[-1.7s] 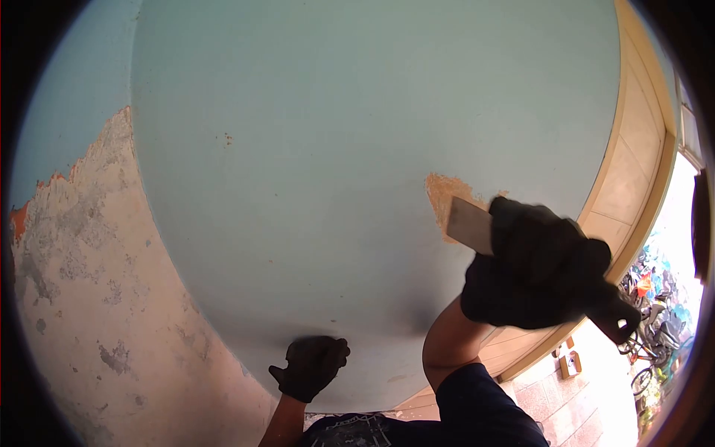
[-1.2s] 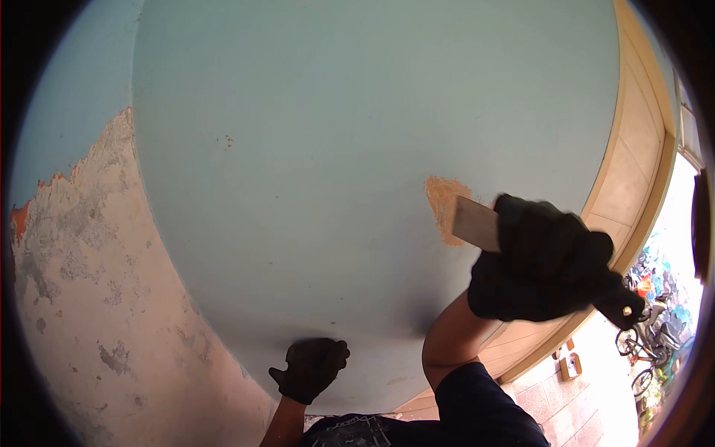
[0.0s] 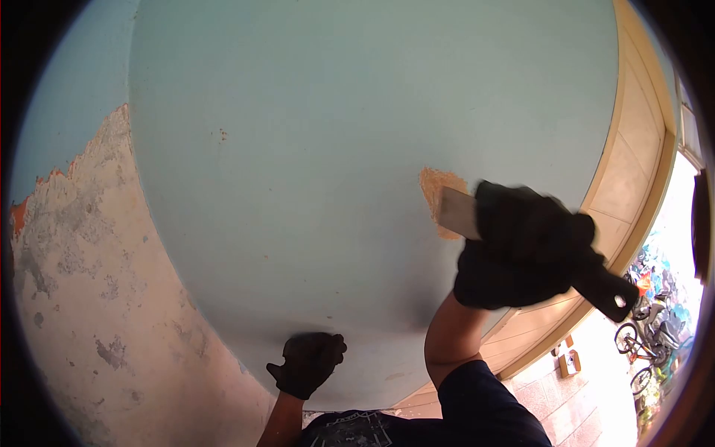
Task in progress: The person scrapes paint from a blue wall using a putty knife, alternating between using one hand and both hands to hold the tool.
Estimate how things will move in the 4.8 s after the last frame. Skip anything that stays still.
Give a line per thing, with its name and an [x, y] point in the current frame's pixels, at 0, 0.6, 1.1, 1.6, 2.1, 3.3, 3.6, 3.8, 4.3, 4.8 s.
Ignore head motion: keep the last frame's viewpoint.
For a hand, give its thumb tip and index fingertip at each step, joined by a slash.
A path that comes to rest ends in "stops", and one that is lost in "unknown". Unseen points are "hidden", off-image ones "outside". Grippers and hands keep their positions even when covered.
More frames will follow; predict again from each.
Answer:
putty knife with black handle: [465, 215] [456, 343] [381, 392] [407, 283] [452, 146] [446, 181] [481, 295] [478, 343] [441, 363] [454, 373]
left hand: [337, 339]/[341, 352] [329, 350]/[335, 352] [396, 393]/[403, 373] outside/[357, 436] outside/[433, 71] [435, 4]/[425, 123] [465, 271]/[463, 281] [486, 342]/[483, 333] [488, 398]/[495, 381] [469, 384]/[463, 362]
right hand: [602, 260]/[544, 257] [429, 356]/[414, 359] [375, 414]/[366, 405] [484, 332]/[470, 337] [482, 331]/[475, 343] [480, 340]/[480, 345] [477, 342]/[473, 345] [482, 338]/[473, 340] [456, 375]/[444, 371] [458, 381]/[448, 387]

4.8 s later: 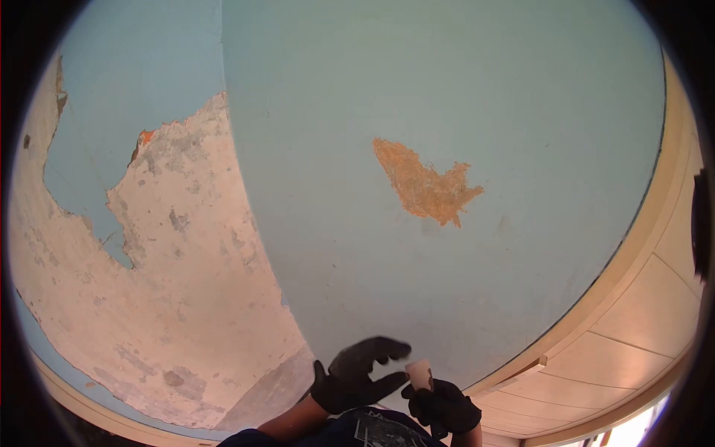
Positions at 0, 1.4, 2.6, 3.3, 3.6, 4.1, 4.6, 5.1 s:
putty knife with black handle: [421, 382] [457, 219] [426, 187] [386, 177] [443, 229] [455, 222] [448, 214] [447, 224]
left hand: [407, 392]/[416, 365] [398, 300]/[405, 303] [391, 298]/[399, 304] [389, 300]/[397, 306] unknown
right hand: [418, 392]/[409, 393] [519, 252]/[529, 270] [533, 221]/[490, 240] [401, 206]/[417, 219] [475, 225]/[477, 238] [491, 251]/[484, 251] [489, 258]/[477, 256] [480, 264]/[475, 254]

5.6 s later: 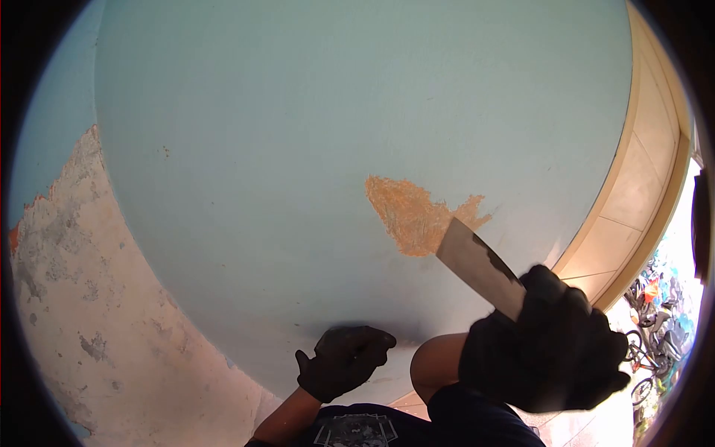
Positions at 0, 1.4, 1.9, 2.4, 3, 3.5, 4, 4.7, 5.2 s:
putty knife with black handle: [494, 279] [482, 249] [468, 245] [477, 247] [445, 275] [421, 342] [411, 246] [462, 235] [456, 231]
left hand: [383, 342]/[389, 344] [380, 341]/[388, 344] [380, 342]/[388, 343] [380, 341]/[388, 343] [378, 342]/[384, 343] [409, 400]/[425, 366] unknown
right hand: [532, 300]/[529, 302] [579, 325]/[560, 332] [546, 287]/[537, 311] [595, 320]/[560, 333] [611, 310]/[533, 335] [443, 398]/[396, 362] [532, 304]/[516, 320] [521, 313]/[508, 325] [519, 310]/[511, 324]

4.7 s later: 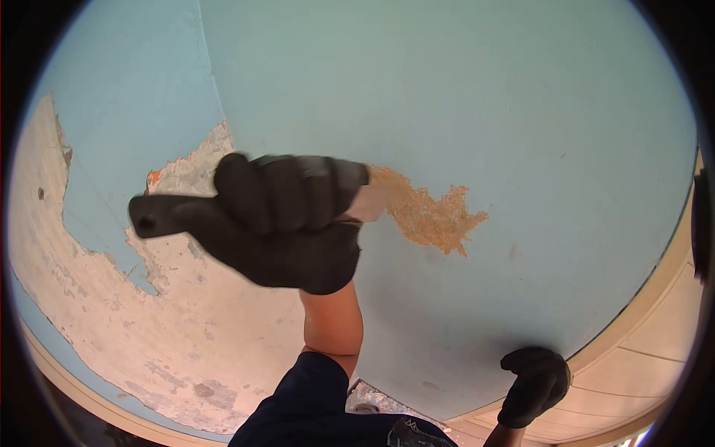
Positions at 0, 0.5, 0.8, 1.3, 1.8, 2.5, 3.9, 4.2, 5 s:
putty knife with black handle: [362, 205] [358, 200] [394, 205] [383, 200] [375, 197] [401, 204] [345, 193] [388, 201] [370, 197]
left hand: [169, 207]/[259, 225] [173, 205]/[263, 228] [200, 199]/[285, 217] [184, 211]/[276, 228] [180, 217]/[280, 233] [195, 220]/[294, 234] [172, 239]/[258, 236] [183, 227]/[275, 233] [183, 224]/[273, 237]

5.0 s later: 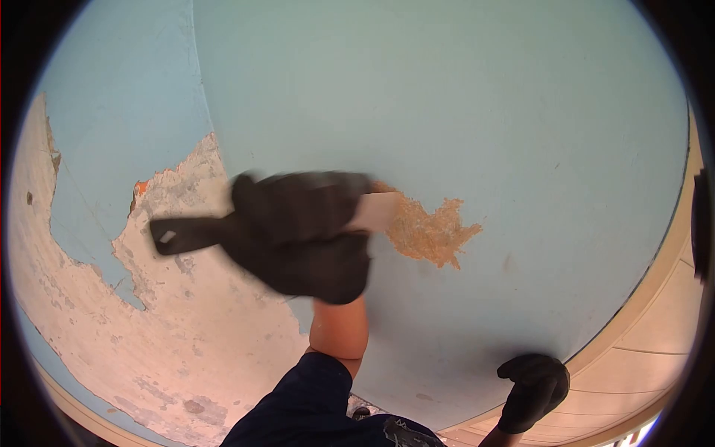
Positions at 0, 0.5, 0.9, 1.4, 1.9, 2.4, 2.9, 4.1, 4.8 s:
putty knife with black handle: [368, 213] [349, 217] [390, 222] [392, 222] [341, 208] [352, 213] [361, 211] [345, 209] [343, 202]
left hand: [174, 241]/[269, 254] [174, 255]/[267, 264] [181, 239]/[284, 252] [180, 252]/[282, 255] [179, 239]/[264, 248] [174, 246]/[267, 255] [198, 219]/[273, 242] [176, 221]/[254, 241] [177, 218]/[246, 243]

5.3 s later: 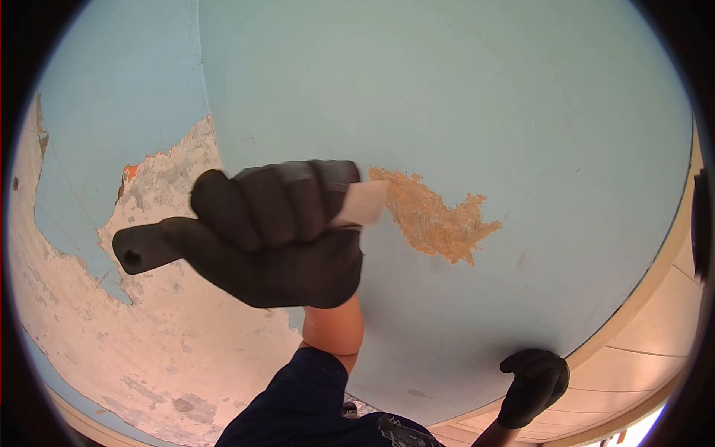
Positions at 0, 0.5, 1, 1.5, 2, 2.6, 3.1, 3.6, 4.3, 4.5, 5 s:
putty knife with black handle: [355, 205] [375, 211] [418, 212] [396, 200] [361, 200] [396, 201] [364, 199] [361, 203] [403, 205] [383, 198] [376, 213]
left hand: [179, 204]/[265, 239] [170, 224]/[268, 249] [208, 190]/[296, 224] [168, 231]/[275, 249] [181, 220]/[270, 247] [209, 187]/[294, 227] [198, 204]/[274, 240] [190, 208]/[276, 241] [220, 186]/[293, 233] [193, 202]/[272, 240] [200, 227]/[292, 261]

